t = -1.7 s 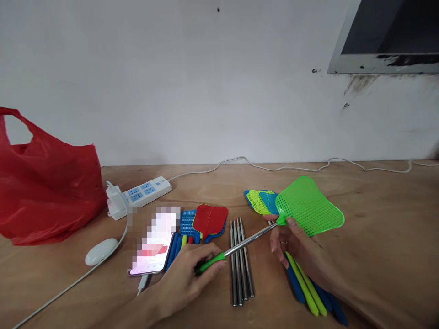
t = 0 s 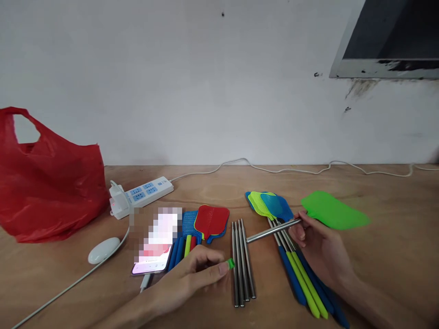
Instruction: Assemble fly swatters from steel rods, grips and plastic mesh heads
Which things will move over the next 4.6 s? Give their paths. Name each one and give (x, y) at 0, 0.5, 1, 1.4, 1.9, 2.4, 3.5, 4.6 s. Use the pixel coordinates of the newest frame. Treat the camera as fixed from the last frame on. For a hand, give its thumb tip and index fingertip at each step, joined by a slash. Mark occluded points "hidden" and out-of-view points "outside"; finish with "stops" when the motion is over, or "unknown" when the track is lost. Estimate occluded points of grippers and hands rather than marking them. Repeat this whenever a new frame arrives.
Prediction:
green plastic grip: (214, 271) (199, 253) (199, 259) stops
steel rod: (274, 230) (265, 247) (275, 268) (319, 277) (322, 285) (322, 294) (320, 302) (309, 282)
green mesh swatter head: (333, 211) (327, 208) (297, 198) (274, 199) (250, 226) (238, 246) (230, 248) (233, 256)
left hand: (233, 264)/(217, 287) (206, 234)/(202, 233) (204, 239)/(200, 235) (212, 248)/(212, 251) (212, 245)/(215, 229) (215, 243)/(225, 229) (219, 238)/(208, 255) (222, 240)/(218, 251)
right hand: (301, 212)/(299, 219) (289, 219)/(286, 225) (284, 217)/(279, 233) (284, 215)/(293, 236) (274, 245)/(289, 262) (269, 259)/(288, 278) (263, 263)/(286, 286) (271, 241)/(257, 255)

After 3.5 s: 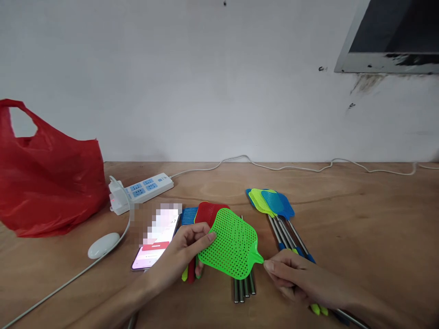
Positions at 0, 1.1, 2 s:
steel rod: (321, 299) (310, 279) (311, 270)
green mesh swatter head: (230, 244) (233, 252) (209, 214)
left hand: (219, 234)/(208, 251) (222, 236)/(218, 247) (206, 215)/(206, 223)
right hand: (263, 259)/(286, 282) (271, 238)/(257, 252) (279, 219)/(268, 222)

